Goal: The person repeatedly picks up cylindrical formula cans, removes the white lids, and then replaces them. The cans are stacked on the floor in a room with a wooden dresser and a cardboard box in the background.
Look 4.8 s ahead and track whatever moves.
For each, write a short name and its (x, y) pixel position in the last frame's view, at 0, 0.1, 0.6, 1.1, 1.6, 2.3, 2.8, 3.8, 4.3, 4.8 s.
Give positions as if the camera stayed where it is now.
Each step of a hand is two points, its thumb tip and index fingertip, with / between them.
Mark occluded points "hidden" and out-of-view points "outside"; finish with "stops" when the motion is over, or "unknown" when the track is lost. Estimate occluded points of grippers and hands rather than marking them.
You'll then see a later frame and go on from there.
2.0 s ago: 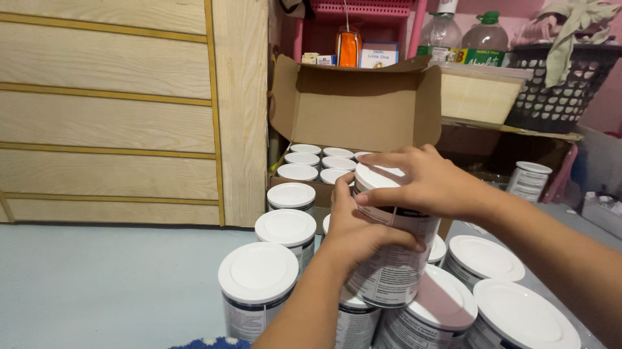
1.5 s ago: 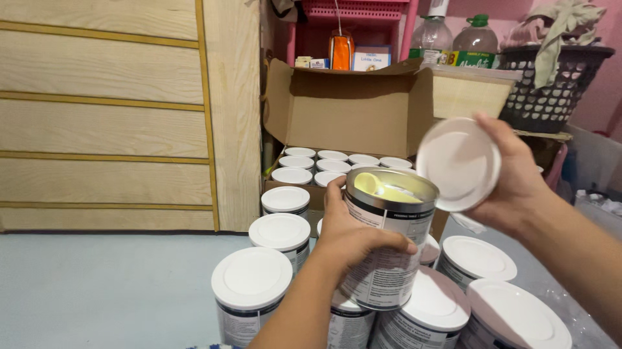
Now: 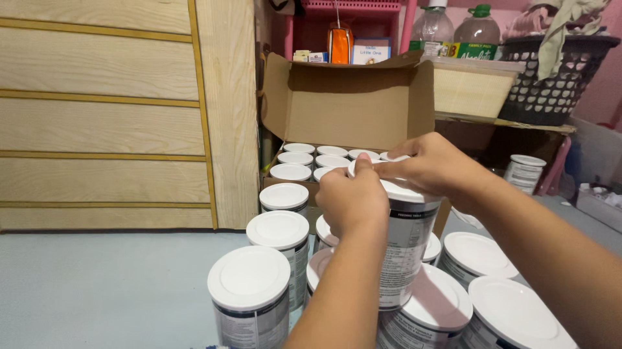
formula can: (397, 242) (399, 242) (395, 239) (396, 242) (391, 231) (461, 196) (439, 227) (432, 229) stops
white plastic can lid: (397, 181) (399, 180) (396, 180) (399, 190) (390, 181) (472, 166) (442, 208) (447, 215) stops
formula can: hidden hidden hidden hidden hidden (376, 214) (376, 214) (401, 176) (359, 166) (336, 226)
white plastic can lid: hidden hidden hidden hidden hidden (398, 204) (398, 204) (415, 146) (371, 133) (354, 188)
left hand: (361, 159)/(365, 181) (355, 161)/(362, 181) (354, 170)/(357, 180) (362, 178)/(362, 181) (352, 164)/(362, 177) (400, 294)/(376, 264) (407, 294)/(384, 259) (404, 271)/(360, 223) (404, 232)/(325, 158) (375, 280)/(302, 210)
right hand: (379, 168)/(388, 162) (386, 161)/(389, 166) (406, 158)/(397, 167) (386, 172)/(400, 181) (380, 226)/(369, 166) (461, 183)/(492, 149) (435, 223)/(457, 207) (405, 158)/(428, 113) (388, 145)/(381, 137) (326, 151)/(342, 170)

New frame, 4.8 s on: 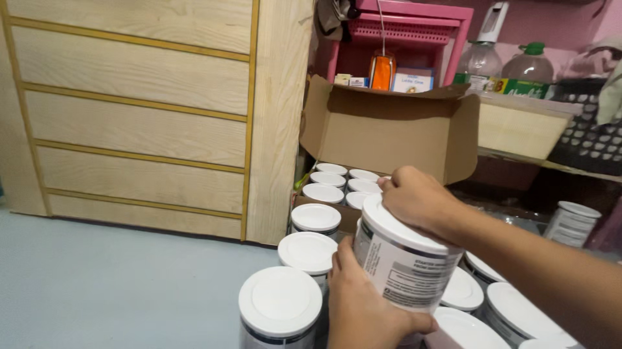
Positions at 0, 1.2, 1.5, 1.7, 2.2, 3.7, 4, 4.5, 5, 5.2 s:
formula can: (403, 267) (409, 282) (409, 287) (417, 289) (418, 287) (407, 285) stops
white plastic can lid: (408, 225) (408, 219) (388, 219) (399, 219) (402, 208) (411, 190) (400, 220) (487, 154) (525, 233) (519, 219)
left hand: (426, 325)/(350, 240) (412, 325)/(367, 236) (419, 332)/(377, 233) (408, 329)/(372, 240) (411, 328)/(373, 245) (416, 328)/(365, 240) stops
right hand: (379, 184)/(391, 203) (373, 228)/(394, 194) (351, 254)/(380, 189) (369, 250)/(392, 177) (381, 241)/(393, 171) (393, 215)/(379, 172) (377, 253)/(372, 195) (511, 120)/(457, 119) (592, 224)/(509, 214) (585, 206)/(505, 197)

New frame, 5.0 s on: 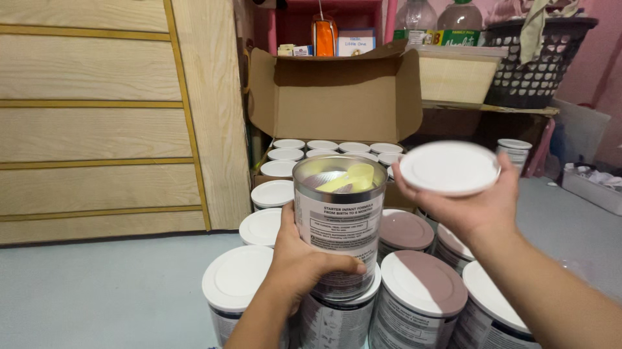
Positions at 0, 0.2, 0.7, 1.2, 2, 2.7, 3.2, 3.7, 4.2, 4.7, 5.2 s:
white plastic can lid: (449, 168) (443, 156) (323, 149) (361, 114) (426, 140) (325, 163) (382, 115) (418, 133) (333, 164) (405, 131) (349, 124)
right hand: (503, 150)/(439, 153) (496, 135)/(435, 139) (307, 179)/(305, 147) (357, 85)/(341, 93) (472, 103)/(412, 107) (305, 184)/(312, 149) (395, 74)/(369, 93) (460, 94)/(402, 99) (314, 187)/(313, 152) (430, 84)/(392, 94) (355, 127)/(347, 126)

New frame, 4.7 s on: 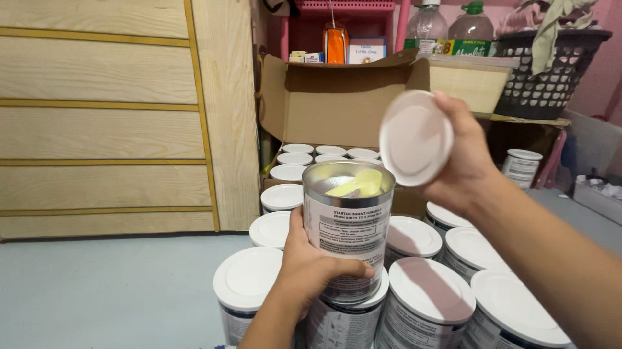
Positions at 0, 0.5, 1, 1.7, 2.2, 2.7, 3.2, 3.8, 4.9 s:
formula can: (348, 235) (344, 235) (350, 245) (352, 242) (354, 247) (348, 248) (387, 183) (399, 174) (375, 218)
white plastic can lid: (416, 139) hidden (327, 194) (376, 179) (382, 198) (361, 197) (363, 155) (377, 157) (416, 219)
formula can: hidden hidden hidden hidden hidden hidden (332, 206) (355, 206) (342, 199)
white plastic can lid: hidden hidden hidden hidden hidden hidden (338, 194) (351, 191) (342, 186)
left hand: (367, 272)/(317, 205) (362, 273)/(316, 208) (312, 171)/(311, 198) (330, 165)/(316, 169) (348, 178)/(341, 173) (306, 150)/(317, 149) (300, 208)/(292, 212) (348, 194)/(334, 189) (365, 191)/(337, 166)
right hand: (441, 94)/(403, 103) (368, 135)/(358, 133) (345, 149)/(342, 161) (370, 162)/(368, 169) (362, 163)/(367, 172) (324, 195)/(313, 157) (384, 150)/(393, 110) (390, 161)/(390, 132) (383, 183)/(389, 176)

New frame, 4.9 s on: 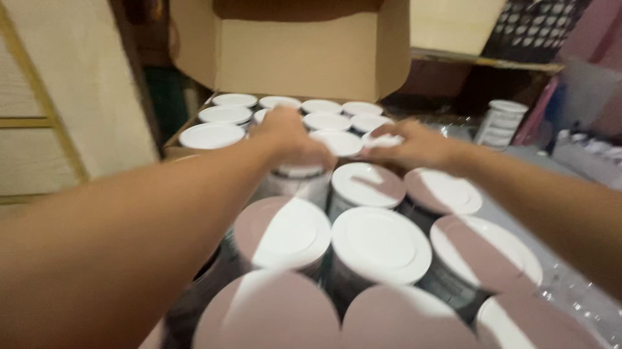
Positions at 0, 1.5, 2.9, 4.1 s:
formula can: (296, 182) outside outside outside
white plastic can lid: (296, 160) (289, 207) (322, 175) (458, 37)
left hand: (333, 167)/(291, 128) outside/(72, 36) outside/(224, 125) (397, 337)/(176, 137)
right hand: (362, 153)/(371, 140) (250, 119)/(292, 139) (276, 40)/(335, 72) unknown

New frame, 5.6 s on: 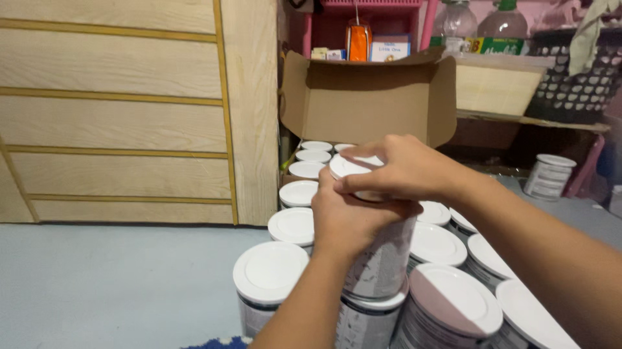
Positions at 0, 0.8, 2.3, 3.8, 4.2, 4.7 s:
white plastic can lid: (364, 172) (496, 164) (465, 131) (365, 143) (463, 130) (446, 107)
left hand: (418, 208)/(345, 176) (416, 209)/(342, 167) (418, 211)/(341, 165) (416, 211)/(342, 166) (414, 212)/(338, 167) (414, 212)/(336, 167)
right hand: (346, 189)/(353, 156) (546, 130)/(479, 140) (503, 83)/(444, 96) (356, 150)/(359, 142) (498, 78)/(440, 96) (471, 53)/(423, 77)

